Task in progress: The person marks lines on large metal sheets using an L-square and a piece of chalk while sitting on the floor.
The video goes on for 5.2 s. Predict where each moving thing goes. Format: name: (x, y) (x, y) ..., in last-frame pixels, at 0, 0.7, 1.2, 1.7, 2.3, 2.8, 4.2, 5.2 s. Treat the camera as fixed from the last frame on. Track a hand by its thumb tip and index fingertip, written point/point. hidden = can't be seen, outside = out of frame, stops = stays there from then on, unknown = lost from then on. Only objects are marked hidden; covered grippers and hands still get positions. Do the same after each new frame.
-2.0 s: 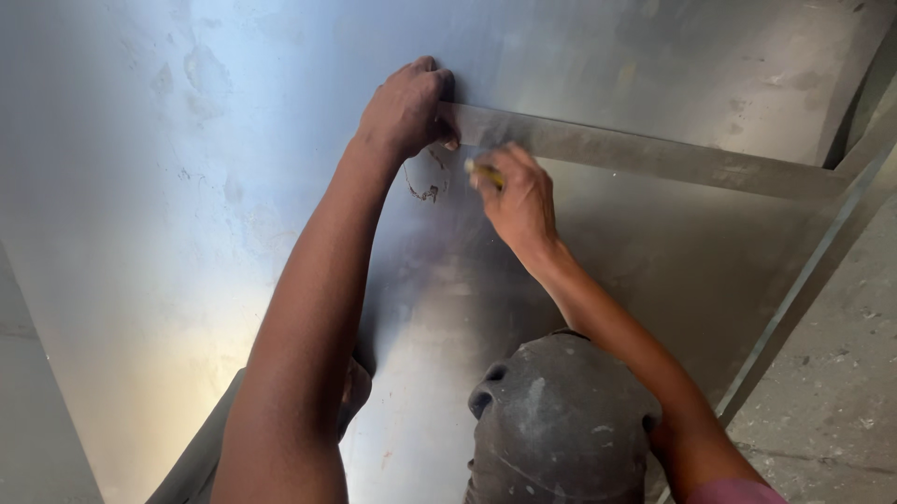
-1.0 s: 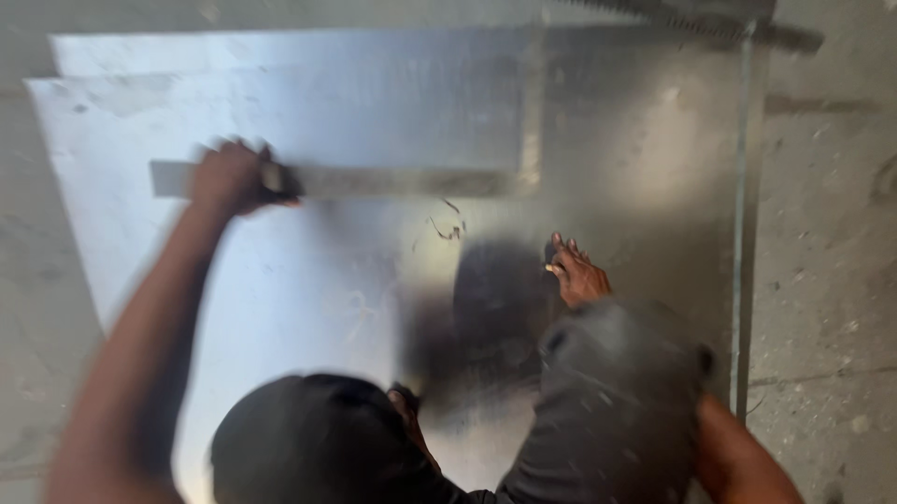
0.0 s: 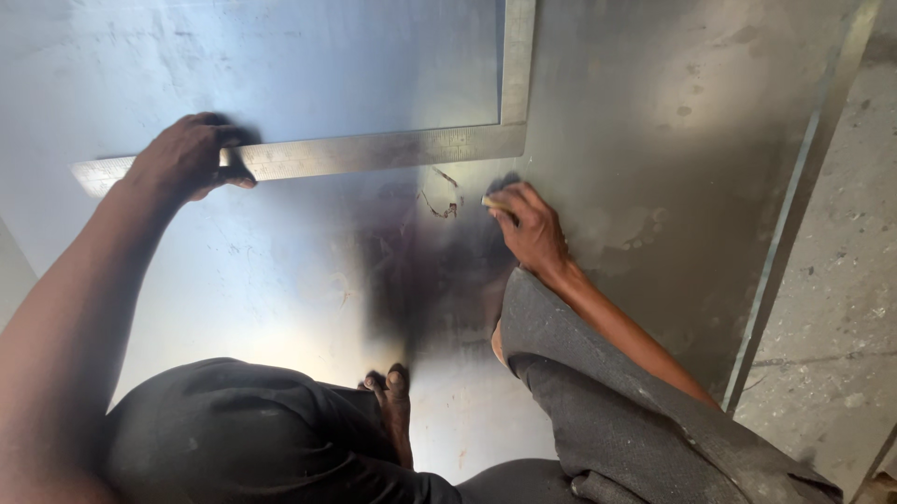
small yellowish-white chalk piece: (495, 204) (476, 170) (479, 170) (477, 167) (475, 167) (484, 169) (475, 172) (478, 174)
right hand: (492, 212)/(491, 197) (479, 172)/(481, 168) (478, 172)/(479, 166) (483, 173)/(485, 169) (482, 172)/(481, 166) (483, 177)/(485, 167) (475, 174)/(477, 166) (477, 174)/(477, 169)

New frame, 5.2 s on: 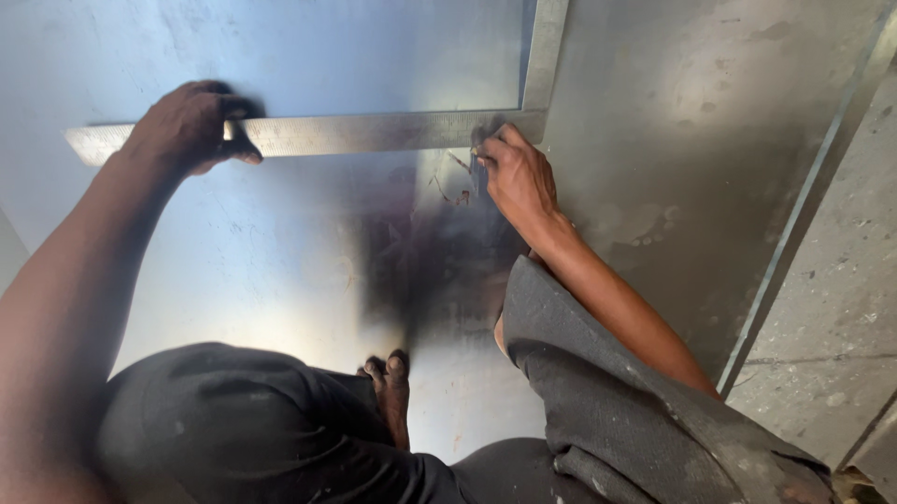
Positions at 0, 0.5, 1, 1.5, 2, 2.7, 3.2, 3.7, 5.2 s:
small yellowish-white chalk piece: (484, 160) (480, 158) (479, 224) (477, 162) (469, 157) (472, 155) (459, 211) (468, 190) (454, 158)
right hand: (483, 160)/(484, 155) (477, 164)/(478, 153) (477, 216)/(477, 211) (475, 179)/(474, 172) (468, 164)/(470, 153) (468, 161)/(471, 150) (456, 221)/(456, 211) (466, 198)/(465, 185) (447, 165)/(449, 154)

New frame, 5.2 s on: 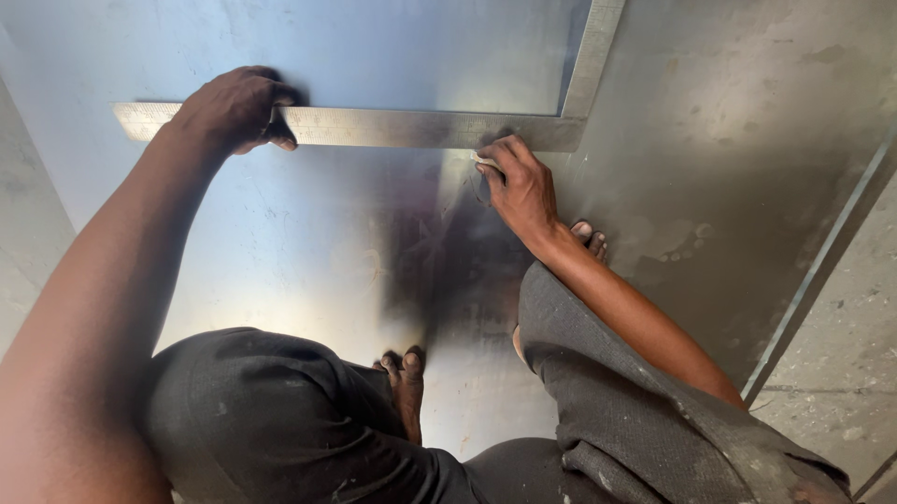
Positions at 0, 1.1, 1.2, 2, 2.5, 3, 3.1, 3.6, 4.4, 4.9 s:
small yellowish-white chalk piece: (485, 161) (480, 162) (480, 159) (466, 159) (467, 162) (462, 159) (463, 159) (456, 160) (446, 204) (448, 180)
right hand: (477, 168)/(480, 157) (476, 169)/(480, 156) (474, 165)/(478, 153) (460, 162)/(462, 155) (458, 177)/(462, 168) (458, 161)/(461, 155) (459, 160)/(461, 154) (448, 176)/(450, 166) (447, 201)/(446, 193) (451, 215)/(447, 214)

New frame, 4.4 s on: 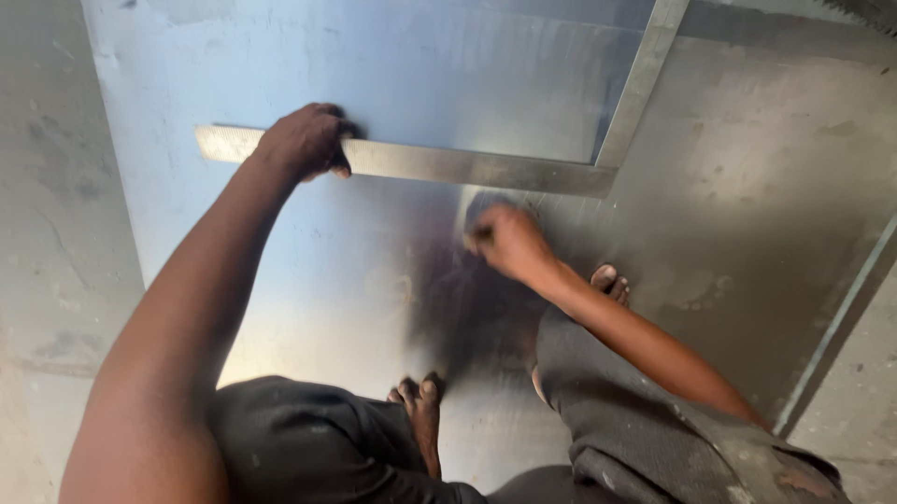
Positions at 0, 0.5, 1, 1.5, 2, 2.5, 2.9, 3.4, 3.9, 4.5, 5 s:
steel L-square ruler: (460, 167) (460, 172) (469, 165) (337, 159) (341, 165) (341, 165) (337, 157) stops
small yellowish-white chalk piece: (475, 239) (478, 217) (671, 13) (423, 193) (410, 201) (411, 202) (321, 187) (195, 167) (198, 162) (188, 166) (205, 175)
left hand: (346, 173)/(356, 145) (345, 179)/(352, 151) (354, 168)/(348, 126) (111, 151)/(100, 116) (85, 155)/(74, 130) (90, 154)/(79, 128) (109, 140)/(102, 111) (117, 149)/(106, 108) (124, 150)/(119, 113) stops
right hand: (477, 237)/(476, 229) (479, 251)/(475, 249) (682, 40)/(681, 23) (424, 196)/(443, 183) (413, 208)/(414, 205) (415, 205)/(416, 203) (405, 197)/(416, 181) (198, 175)/(192, 160) (206, 167)/(208, 165) (187, 175)/(183, 160) (205, 203)/(204, 199)

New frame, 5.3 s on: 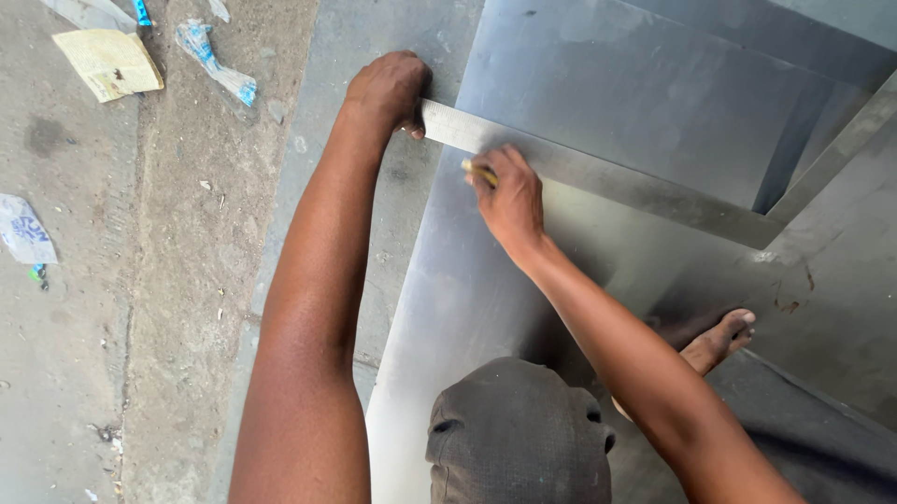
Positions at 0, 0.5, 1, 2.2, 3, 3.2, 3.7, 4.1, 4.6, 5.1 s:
steel L-square ruler: (628, 185) (627, 185) (626, 184) (624, 185) (632, 183) (617, 213) (546, 262) (572, 184) (560, 172) (553, 168)
small yellowish-white chalk piece: (479, 171) (466, 155) (473, 166) (474, 163) (829, 148) (782, 137) (682, 114) (614, 99) (611, 97) (616, 126)
left hand: (411, 136)/(418, 98) (411, 135)/(417, 101) (411, 137)/(416, 100) (413, 136)/(419, 96) (420, 120)/(417, 92) (394, 259)/(373, 235) (403, 430)/(401, 452) (523, 343)/(486, 346) (506, 336)/(468, 334) (509, 332)/(471, 330)
right hand: (467, 189)/(469, 184) (471, 167)/(472, 164) (465, 171)/(470, 160) (463, 166)/(469, 153) (848, 163)/(845, 154) (805, 200)/(793, 181) (650, 167)/(644, 127) (622, 101)/(617, 98) (619, 98)/(616, 99) (625, 128)/(614, 123)

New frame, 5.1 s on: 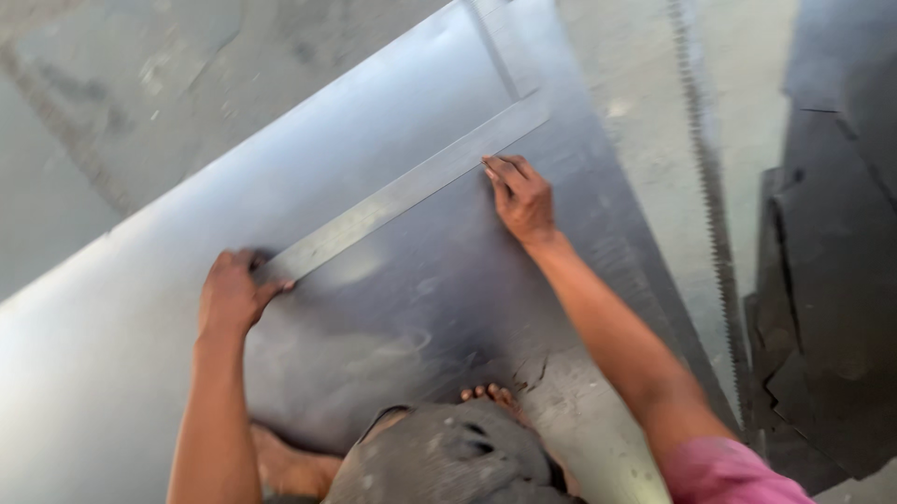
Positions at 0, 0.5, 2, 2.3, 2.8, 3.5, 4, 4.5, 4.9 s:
small yellowish-white chalk piece: (488, 167) hidden hidden hidden hidden (415, 217) stops
left hand: (292, 286)/(257, 263) (294, 293)/(261, 271) (292, 283)/(245, 244) (275, 304)/(246, 276) (272, 301)/(245, 272) (283, 297)/(258, 270) (286, 296)/(262, 267) (286, 293)/(263, 263) (286, 292)/(259, 260)
right hand: (492, 172)/(487, 163) (480, 193)/(480, 191) (486, 173)/(485, 163) (507, 158)/(505, 158) (507, 156)/(505, 156) (412, 223)/(407, 213) (429, 228)/(432, 228) (412, 221)/(410, 210) (411, 220)/(410, 211)

